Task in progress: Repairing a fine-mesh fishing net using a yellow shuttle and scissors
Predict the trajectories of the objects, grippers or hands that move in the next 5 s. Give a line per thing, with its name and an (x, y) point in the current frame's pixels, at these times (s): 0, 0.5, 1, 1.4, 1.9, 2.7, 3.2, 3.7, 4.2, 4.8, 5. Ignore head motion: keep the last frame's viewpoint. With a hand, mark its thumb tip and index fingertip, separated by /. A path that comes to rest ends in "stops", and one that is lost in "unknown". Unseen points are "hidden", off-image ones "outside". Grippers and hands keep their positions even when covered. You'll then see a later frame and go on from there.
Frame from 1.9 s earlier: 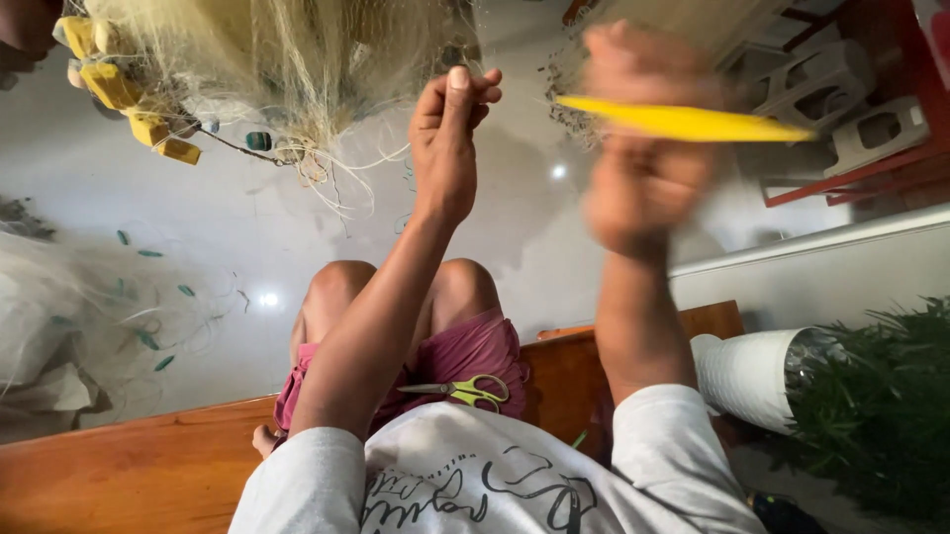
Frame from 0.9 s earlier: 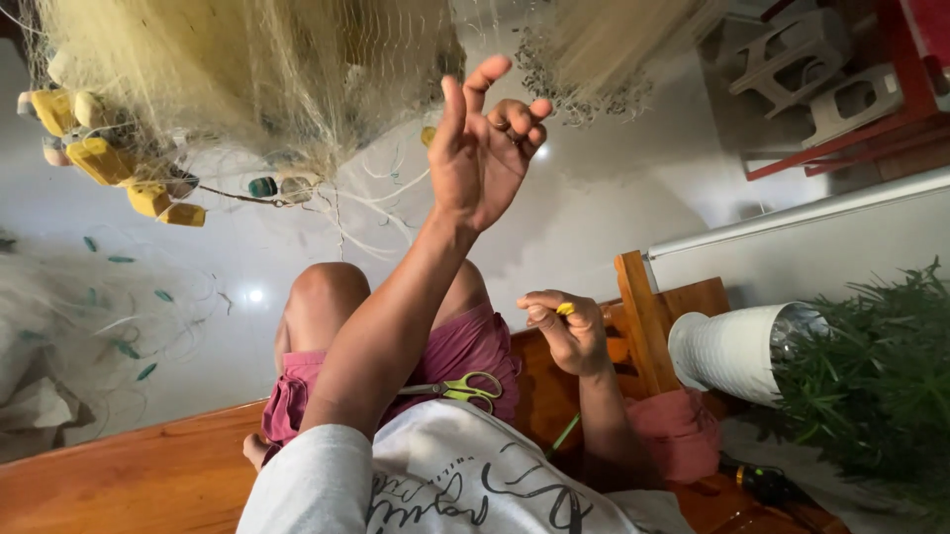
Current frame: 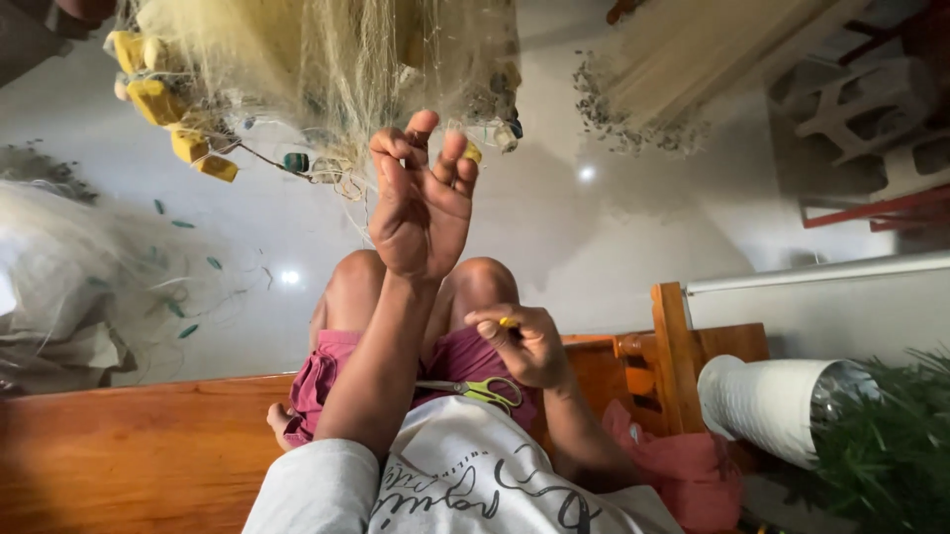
yellow netting shuttle: (508, 322) (465, 365) (504, 116) (404, 198) (499, 372) (697, 199) (445, 274) (471, 302) (546, 353) (517, 287) (593, 149)
fine-mesh fishing net with yellow floats: (327, 74) (311, 67) (289, 73) (301, 70) (312, 68) (335, 59) (322, 65) (316, 76) (305, 84) (293, 71) (302, 69)
left hand: (389, 162)/(402, 157) (481, 177)/(433, 153) (466, 187)/(413, 161) (456, 192)/(426, 166) (413, 181)/(387, 153) (385, 156)/(399, 146) (418, 144)/(390, 135) (413, 162)/(393, 156) (436, 179)/(410, 177) (462, 150)/(469, 148) (455, 142)/(475, 149)
right hand: (482, 326)/(469, 318) (474, 391)/(448, 327) (500, 108)/(524, 83) (411, 204)/(404, 182) (515, 373)/(483, 355) (580, 179)/(564, 207) (451, 269)/(422, 246) (465, 296)/(442, 280) (493, 318)/(478, 321) (523, 321)/(501, 248) (574, 156)/(574, 115)

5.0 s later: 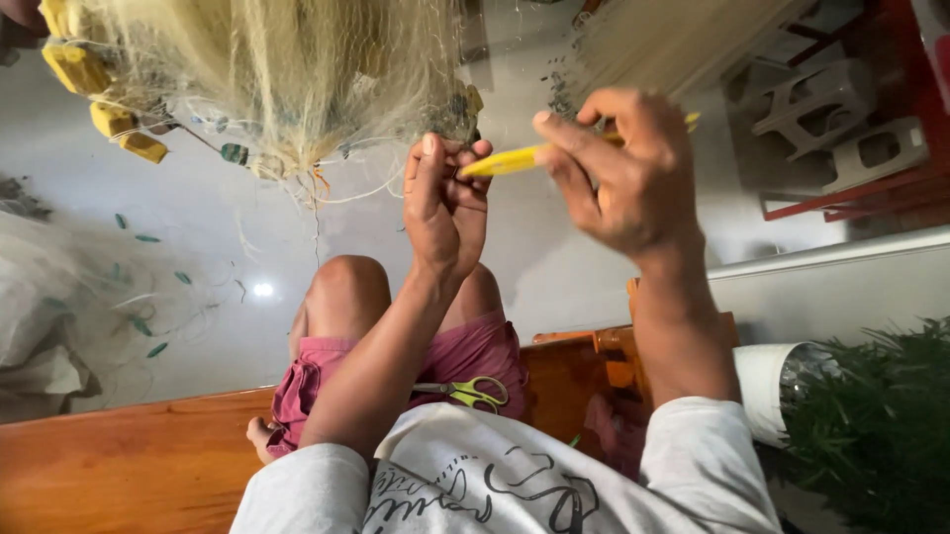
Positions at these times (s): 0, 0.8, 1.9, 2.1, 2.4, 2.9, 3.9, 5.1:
yellow netting shuttle: (564, 148) (455, 114) (570, 301) (582, 289) (582, 268) (500, 286) (512, 133) (638, 342)
fine-mesh fishing net with yellow floats: (270, 74) (297, 64) (305, 79) (304, 82) (300, 82) (300, 82) (248, 83) (304, 69)
left hand: (429, 145)/(448, 152) (476, 115)/(479, 139) (484, 134)/(520, 135) (480, 117)/(524, 95) (446, 137)/(458, 115) (383, 175)/(399, 177) (450, 194)/(399, 177) (385, 190)/(357, 165)
right hand: (545, 156)/(544, 116) (484, 110)/(465, 89) (541, 289)/(528, 285) (549, 285)/(532, 281) (550, 269)/(534, 263) (477, 292)/(464, 285) (510, 138)/(522, 108) (579, 356)/(585, 348)

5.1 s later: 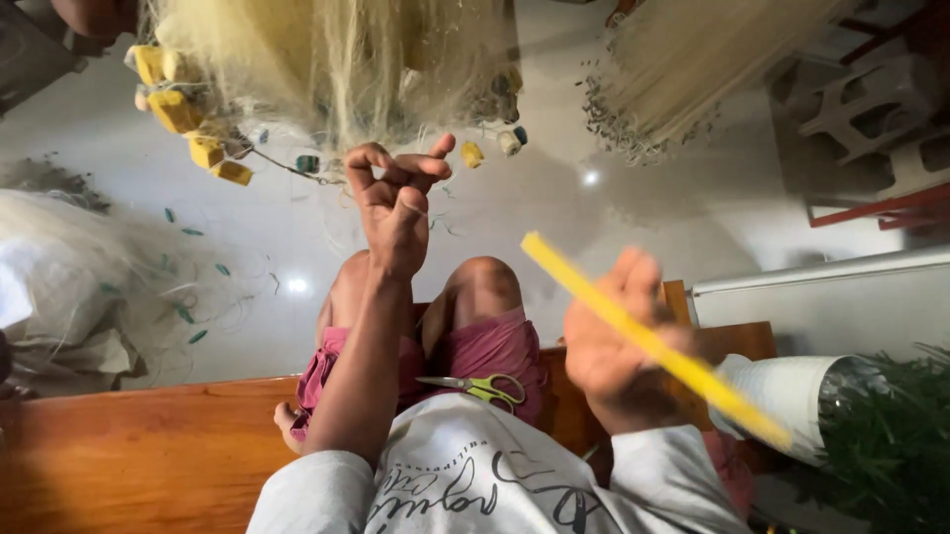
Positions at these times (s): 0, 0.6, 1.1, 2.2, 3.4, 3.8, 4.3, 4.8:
yellow netting shuttle: (653, 341) (485, 135) (581, 152) (493, 324) (556, 327) (609, 288) (598, 279) (613, 169)
fine-mesh fishing net with yellow floats: (334, 74) (346, 70) (316, 80) (291, 94) (314, 80) (316, 80) (323, 82) (343, 86)
left hand: (408, 188)/(382, 165) (383, 178)/(375, 167) (372, 158)/(376, 158) (407, 181)/(376, 184) (448, 145)/(483, 127) (426, 124)/(412, 74) (413, 132)/(430, 109) (366, 151)/(380, 136)
right hand: (593, 353)/(599, 346) (476, 143)/(463, 125) (536, 167)/(534, 147) (481, 317)/(455, 304) (525, 315)/(500, 301) (566, 283)/(548, 268) (560, 272)/(542, 260) (571, 173)/(550, 149)

